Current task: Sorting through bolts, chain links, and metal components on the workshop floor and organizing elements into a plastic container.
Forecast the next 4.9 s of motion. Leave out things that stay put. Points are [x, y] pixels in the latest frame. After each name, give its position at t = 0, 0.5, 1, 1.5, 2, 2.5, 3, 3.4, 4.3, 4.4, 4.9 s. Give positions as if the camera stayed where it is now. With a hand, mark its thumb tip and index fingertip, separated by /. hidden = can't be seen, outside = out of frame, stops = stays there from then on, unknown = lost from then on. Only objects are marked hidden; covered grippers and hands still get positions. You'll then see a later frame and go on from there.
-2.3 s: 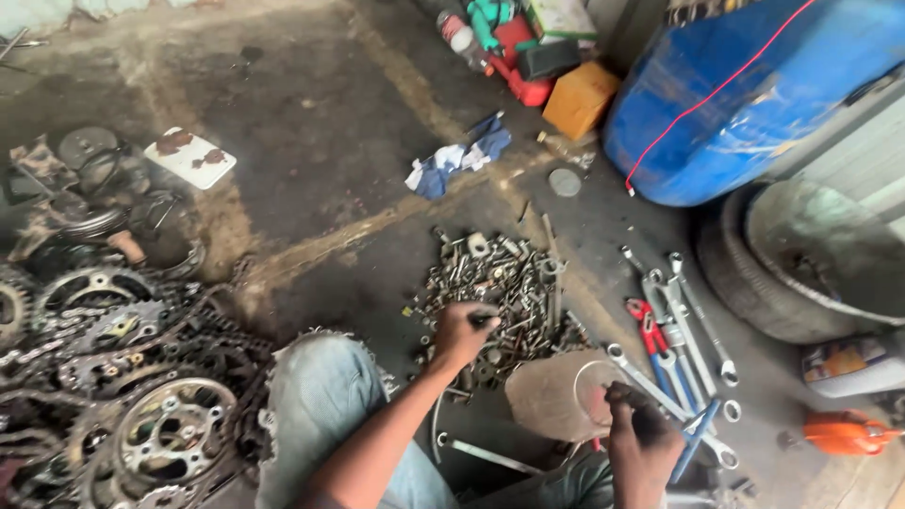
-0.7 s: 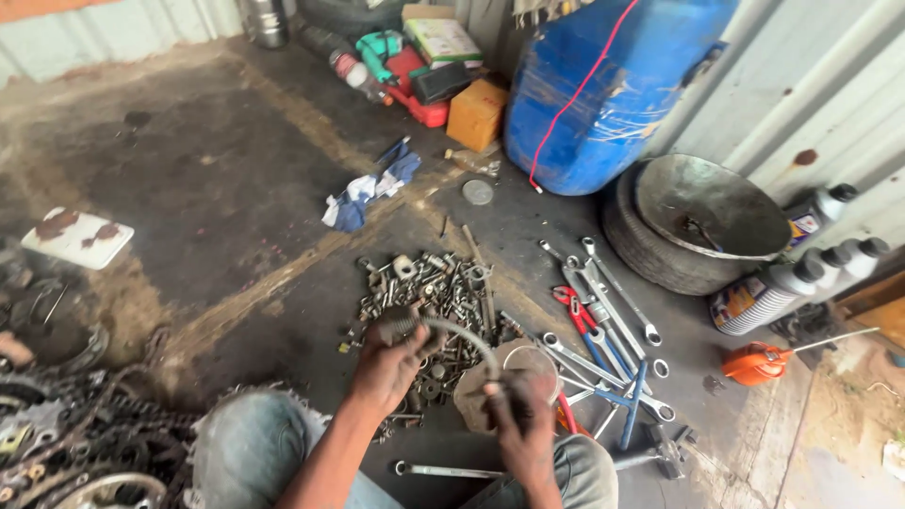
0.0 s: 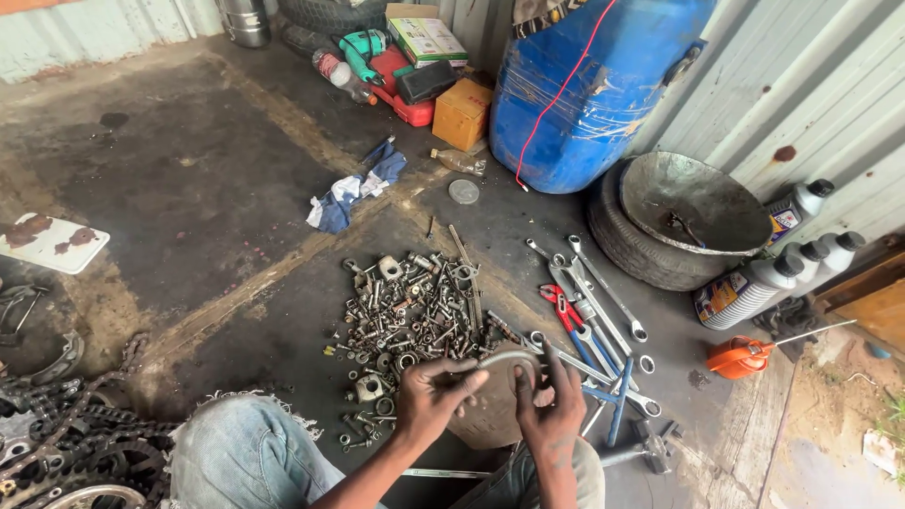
long brownish coil spring: [468, 273] [468, 273] [468, 273] [466, 268] [485, 264] [512, 292] [533, 363] [523, 364] hidden hidden hidden
left hand: [480, 379]/[480, 369] [516, 376]/[517, 356] [472, 321]/[465, 316] [487, 334]/[478, 316] [481, 295]/[483, 290] [490, 307]/[496, 298] [509, 377]/[511, 362] [513, 398]/[505, 337] [509, 410]/[500, 393] [510, 413]/[504, 392] [401, 365]/[398, 344]
right hand: [522, 370]/[544, 350] [503, 394]/[539, 346] [523, 388]/[548, 350] [617, 375]/[576, 354] [610, 363]/[570, 350] [569, 358]/[615, 343] [557, 371]/[564, 360] [521, 375]/[533, 361] [518, 381]/[525, 377] [519, 383]/[533, 376] [441, 429]/[439, 419]

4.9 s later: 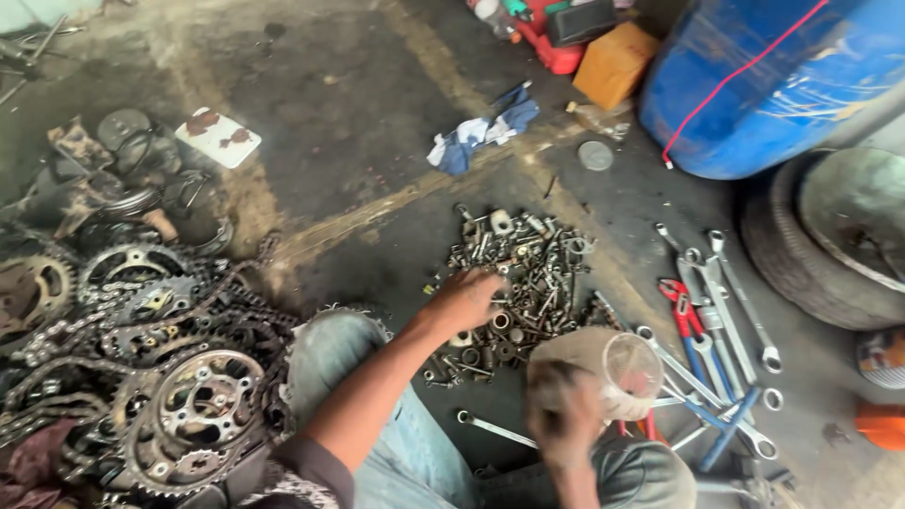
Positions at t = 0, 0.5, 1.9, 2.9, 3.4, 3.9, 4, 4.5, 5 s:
round metal bearing: [501, 321] [501, 321] [565, 301] hidden hidden hidden hidden hidden hidden
left hand: [504, 309]/[505, 288] [480, 314]/[482, 307] [553, 293]/[560, 290] [521, 302]/[531, 291] [504, 337]/[528, 317] [517, 333]/[534, 322] [522, 328]/[534, 320] [534, 312]/[536, 301] [528, 322]/[532, 297]
right hand: [541, 383]/[542, 373] [483, 364]/[490, 351] [604, 345]/[627, 338] [619, 340]/[657, 334] [576, 345]/[587, 348] [507, 357]/[518, 342] [506, 372]/[519, 351] [497, 362]/[497, 344] [556, 341]/[523, 332]

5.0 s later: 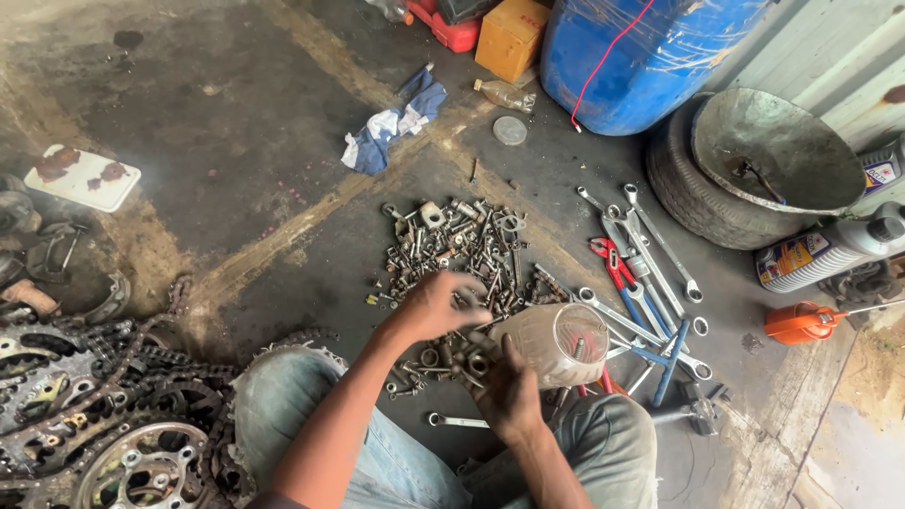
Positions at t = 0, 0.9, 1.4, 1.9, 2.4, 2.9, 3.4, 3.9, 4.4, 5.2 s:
handful of bolts and nuts: [478, 361] [479, 362] [470, 369] [472, 368] [490, 339] [585, 321] hidden hidden hidden hidden
left hand: [484, 326]/[482, 300] [466, 331]/[470, 327] [463, 329]/[466, 327] [458, 306]/[459, 313] [493, 315]/[498, 300] [504, 308]/[493, 282] [485, 298]/[498, 276] [464, 252]/[465, 237] [437, 327]/[434, 289] [429, 293]/[436, 294]
right hand: [514, 338]/[480, 336] [476, 359]/[478, 348] [462, 377]/[463, 355] [460, 371]/[471, 344] [481, 349]/[476, 331] [581, 316]/[603, 311] [533, 321]/[561, 298] [525, 316]/[542, 315] [437, 375]/[451, 374] [436, 348]/[446, 326]

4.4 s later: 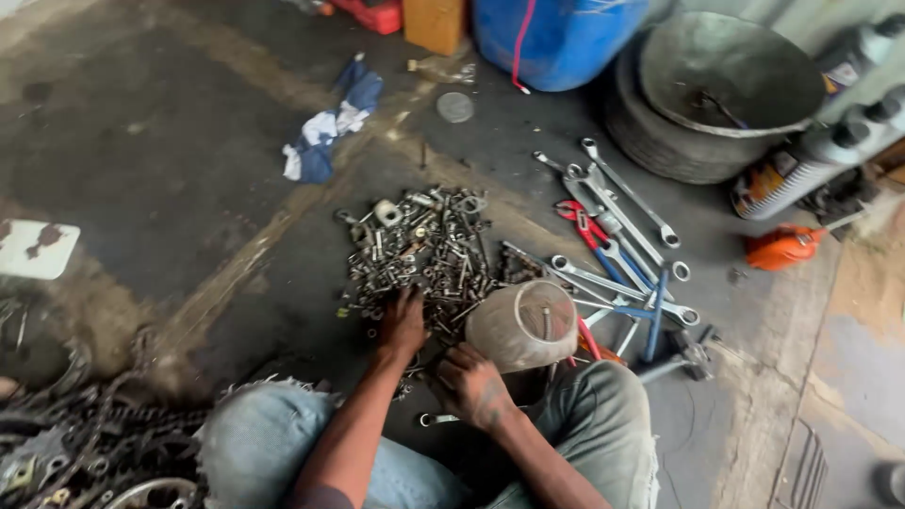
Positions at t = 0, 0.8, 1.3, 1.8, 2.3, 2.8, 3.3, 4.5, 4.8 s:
left hand: [427, 331]/[416, 294] [411, 300]/[419, 299] [431, 312]/[427, 311] [415, 305]/[420, 295] [410, 309]/[414, 311] [420, 315]/[422, 311] [456, 331]/[467, 313] [464, 337]/[476, 325] [465, 338]/[476, 325]
right hand: [430, 387]/[444, 383] [429, 354]/[435, 330] [423, 352]/[434, 335] [439, 341]/[444, 325] [468, 383]/[470, 367] [455, 399]/[454, 390] [477, 365]/[487, 347] [487, 355]/[492, 336] [488, 354]/[494, 336]

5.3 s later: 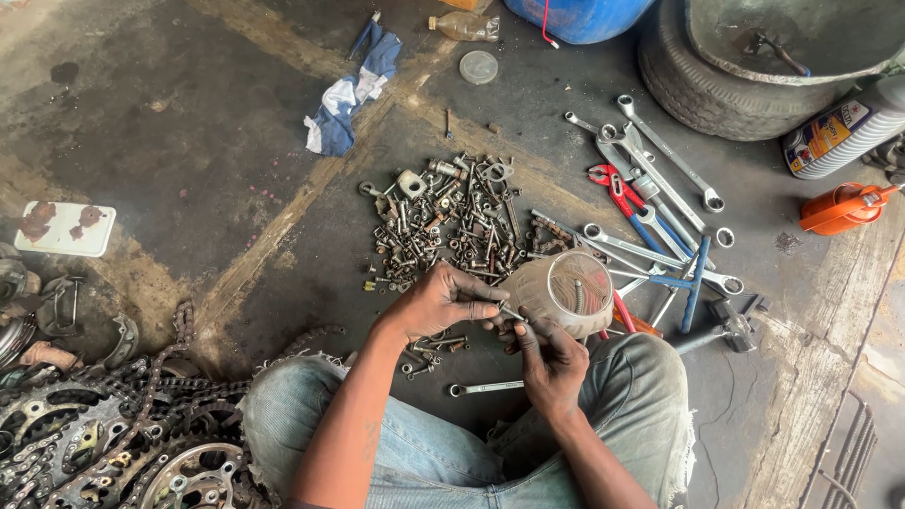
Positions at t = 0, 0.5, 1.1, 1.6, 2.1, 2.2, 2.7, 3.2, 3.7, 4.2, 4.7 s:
left hand: [494, 313]/[505, 297] [495, 313]/[507, 297] [499, 313]/[511, 298] [512, 313]/[525, 296] [548, 315]/[569, 284] [543, 316]/[564, 283] [447, 288]/[450, 288] [460, 303]/[461, 296] [456, 282]/[464, 272] [446, 309]/[448, 297] [464, 321]/[465, 310]
right hand: [518, 326]/[518, 309] [519, 327]/[514, 320] [524, 323]/[511, 327] [536, 322]/[518, 331] [593, 318]/[556, 326] [591, 318]/[555, 325] [482, 340]/[486, 355] [490, 355]/[491, 319] [490, 349]/[488, 317] [491, 354]/[487, 319] [489, 353]/[487, 332]

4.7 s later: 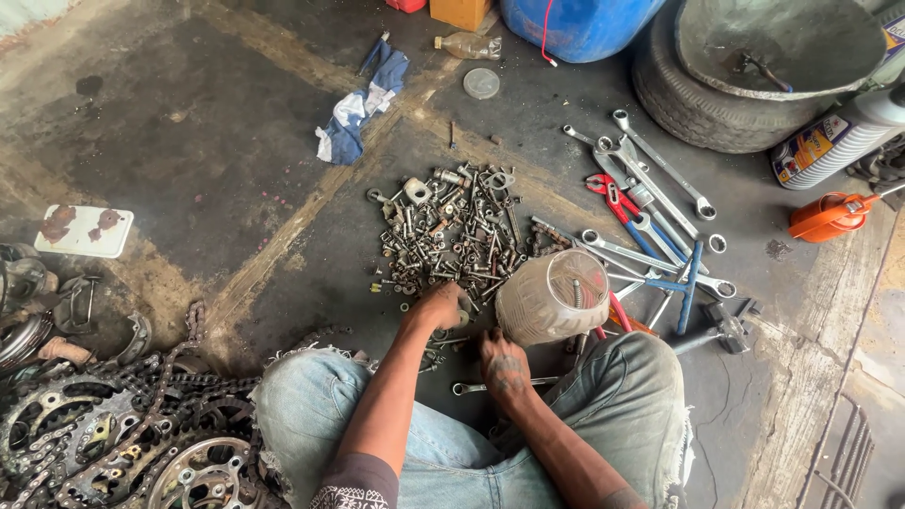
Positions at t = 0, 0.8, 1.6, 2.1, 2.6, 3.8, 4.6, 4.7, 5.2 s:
left hand: [465, 321]/[466, 311] [464, 318]/[481, 304] [567, 302]/[572, 279] [444, 274]/[443, 275] [476, 300]/[481, 298] [461, 290]/[468, 278] [575, 291]/[569, 263] [566, 289]/[562, 263] [445, 273]/[458, 255]
right hand: [490, 353]/[487, 333] [472, 327]/[476, 326] [461, 356]/[459, 340] [474, 348]/[474, 339] [472, 353]/[478, 334] [461, 356]/[469, 338] [471, 358]/[468, 345] [474, 358]/[468, 345] [463, 361]/[466, 345]

